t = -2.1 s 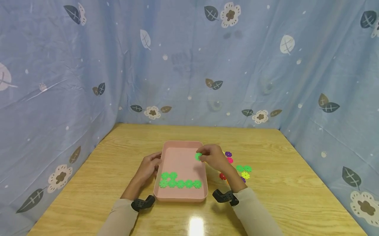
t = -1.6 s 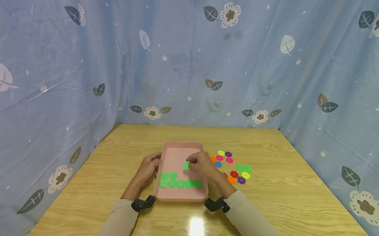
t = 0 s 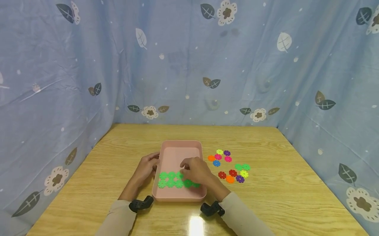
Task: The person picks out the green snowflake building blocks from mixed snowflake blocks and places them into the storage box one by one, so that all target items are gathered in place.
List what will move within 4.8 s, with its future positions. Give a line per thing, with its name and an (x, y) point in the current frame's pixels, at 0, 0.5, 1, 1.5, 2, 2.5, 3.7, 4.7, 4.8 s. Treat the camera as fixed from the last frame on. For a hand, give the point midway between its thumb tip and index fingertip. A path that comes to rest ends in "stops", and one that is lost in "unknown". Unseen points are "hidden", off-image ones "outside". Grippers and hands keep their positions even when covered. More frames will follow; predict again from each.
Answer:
green snowflake block: (239, 167) (239, 167) (239, 167) (239, 167) (239, 167) (239, 167) hidden (239, 158) (238, 158)
green snowflake block: (246, 167) (246, 167) (246, 167) (246, 167) (246, 167) (246, 167) (241, 162) stops
right hand: (181, 171) (189, 155) (207, 145) (222, 144) (233, 153) (238, 164) (243, 163) (241, 156) (240, 156)

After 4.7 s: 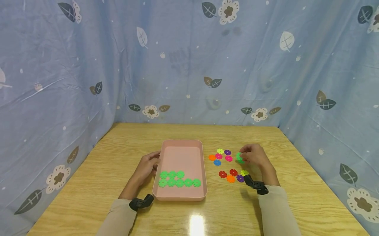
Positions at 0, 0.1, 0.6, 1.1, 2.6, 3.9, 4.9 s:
green snowflake block: (239, 157) (238, 157) (237, 151) (230, 150) (196, 162) (188, 172) (188, 175)
right hand: (241, 155) (241, 155) (239, 149) (233, 148) (198, 161) (190, 170) (188, 173)

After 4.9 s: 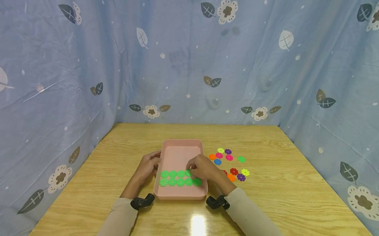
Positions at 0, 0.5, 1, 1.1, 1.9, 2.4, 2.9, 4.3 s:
right hand: (188, 172) (190, 172) (191, 171) (190, 171) (188, 174) (189, 169) (202, 154) (239, 153)

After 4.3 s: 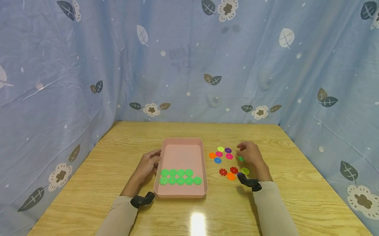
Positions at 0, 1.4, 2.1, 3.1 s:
green snowflake block: (241, 158) (233, 148) (213, 148) (198, 162)
right hand: (239, 151) (236, 148) (216, 148) (199, 161)

